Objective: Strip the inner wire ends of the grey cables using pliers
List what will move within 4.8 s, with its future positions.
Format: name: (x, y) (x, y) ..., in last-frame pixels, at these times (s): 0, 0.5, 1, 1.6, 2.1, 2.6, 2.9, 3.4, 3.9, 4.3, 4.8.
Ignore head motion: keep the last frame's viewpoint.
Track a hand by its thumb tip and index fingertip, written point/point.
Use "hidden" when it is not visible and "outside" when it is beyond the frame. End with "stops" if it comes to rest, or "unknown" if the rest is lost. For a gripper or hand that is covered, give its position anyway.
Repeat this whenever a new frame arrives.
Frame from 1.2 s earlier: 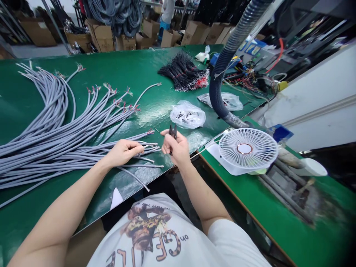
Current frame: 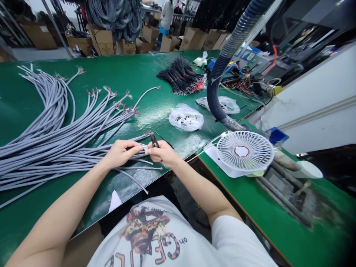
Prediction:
small black cutting pliers: (155, 141) (151, 150) (147, 139) (148, 151) (151, 131) (148, 132) (149, 137) (144, 166) (148, 167) (140, 169) (139, 167)
grey cable with coloured inner wires: (131, 150) (130, 149) (132, 157) (131, 155) (126, 145) (129, 149) (129, 146) (127, 166) stops
left hand: (142, 148)/(141, 153) (142, 147)/(139, 156) (145, 163)/(144, 165) (144, 160)/(139, 165) (137, 147)/(141, 142) (139, 150)/(142, 148) (141, 148)/(140, 150) (134, 162)/(135, 166) (133, 167)/(132, 171) stops
right hand: (145, 151)/(148, 153) (154, 149)/(143, 145) (145, 147)/(145, 150) (148, 153)/(148, 157) (141, 137)/(143, 140) (140, 133)/(143, 138) (139, 139)/(141, 143) (140, 166)/(141, 169) (144, 173)/(141, 167) (141, 175)/(135, 167) (141, 174)/(135, 168)

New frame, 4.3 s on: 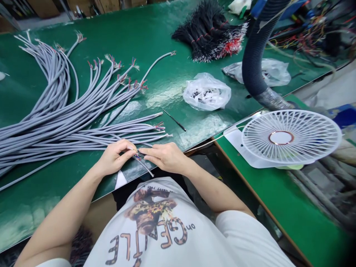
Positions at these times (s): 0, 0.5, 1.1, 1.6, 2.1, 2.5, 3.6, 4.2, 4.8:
right hand: (145, 158)/(139, 150) (145, 158)/(139, 151) (143, 158)/(139, 152) (142, 159)/(139, 152) (143, 158)/(139, 151) (138, 154)/(138, 154) (143, 156)/(138, 147) (141, 156)/(139, 149) (140, 156)/(139, 150)

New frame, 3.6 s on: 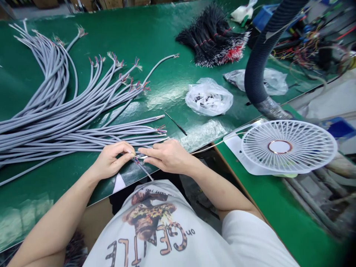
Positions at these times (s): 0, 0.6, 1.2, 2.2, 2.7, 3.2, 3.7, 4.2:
small black cutting pliers: (143, 156) (141, 156) (140, 156) (140, 149) (218, 100) (156, 134) (158, 129) (154, 123)
grey cable with coloured inner wires: (126, 154) (126, 153) (126, 153) (122, 149) (139, 158) (136, 134) (134, 135) (130, 135)
left hand: (133, 154)/(133, 158) (133, 155)/(133, 158) (133, 155)/(132, 158) (129, 148)/(132, 151) (146, 165)/(149, 160) (143, 136)/(141, 134) (143, 136)/(139, 135) (140, 132)/(135, 134)
right hand: (145, 160)/(139, 150) (142, 160)/(140, 152) (142, 160)/(140, 153) (128, 154)/(142, 158) (221, 103)/(224, 98) (145, 139)/(147, 122) (142, 134)/(140, 133) (142, 130)/(141, 130)

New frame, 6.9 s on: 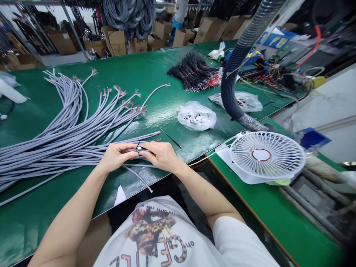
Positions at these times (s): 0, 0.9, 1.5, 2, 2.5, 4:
small black cutting pliers: (145, 150) (137, 154) (141, 157) (150, 147) (206, 122) (174, 127)
grey cable with coloured inner wires: (128, 151) (124, 149) (130, 149) (129, 149) (135, 154) (116, 115)
left hand: (138, 154)/(139, 147) (133, 149)/(133, 151) (137, 150)/(135, 150) (136, 147)/(137, 146) (142, 159)/(144, 157) (126, 115)/(123, 109)
right hand: (140, 152)/(140, 150) (135, 158)/(138, 156) (138, 161)/(142, 162) (138, 150)/(140, 153) (194, 122)/(186, 122) (172, 128)/(174, 125)

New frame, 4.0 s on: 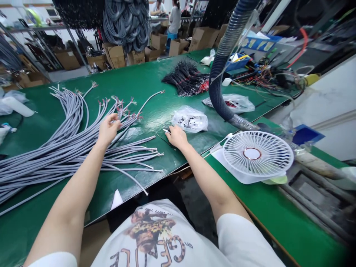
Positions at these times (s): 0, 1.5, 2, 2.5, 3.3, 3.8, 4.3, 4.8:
thin black pick tool: (165, 141) (157, 148) (157, 148) (157, 149) (153, 149) (154, 149) (151, 153) (161, 154)
left hand: (121, 123)/(119, 118) (141, 148)/(146, 141) (143, 148)/(148, 142) (144, 151)/(150, 145) (143, 147)/(148, 147) (144, 147)/(149, 147) (146, 151)/(150, 151) (146, 152)/(148, 151)
right hand: (166, 132)/(169, 130) (160, 152)/(155, 148) (159, 152)/(154, 148) (157, 151)/(152, 150) (158, 154)/(151, 150) (157, 153)/(150, 150) (147, 159)/(140, 162) (164, 157)/(158, 155)

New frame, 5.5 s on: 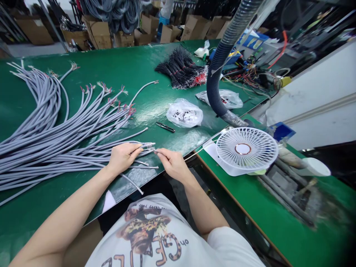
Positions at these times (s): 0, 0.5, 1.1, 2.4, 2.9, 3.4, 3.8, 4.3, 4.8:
thin black pick tool: (156, 151) (148, 152) (149, 142) (142, 144) (142, 143) (143, 142) (142, 142) (142, 143) (147, 145)
grey cable with shielded end: (135, 149) (135, 150) (137, 152) (129, 142) (129, 142) (129, 141) (130, 141) stops
left hand: (142, 149)/(143, 147) (141, 150)/(141, 148) (144, 150)/(141, 153) (133, 138)/(132, 150) (134, 138)/(132, 150) (134, 138)/(132, 149) (134, 138)/(132, 149) (137, 142)/(135, 152) (135, 141)/(136, 150)
right hand: (159, 154)/(153, 154) (149, 154)/(142, 157) (151, 154)/(143, 157) (146, 147)/(139, 145) (145, 146)/(139, 144) (147, 146)/(140, 143) (145, 146)/(139, 143) (142, 149)/(136, 152) (149, 148)/(145, 151)

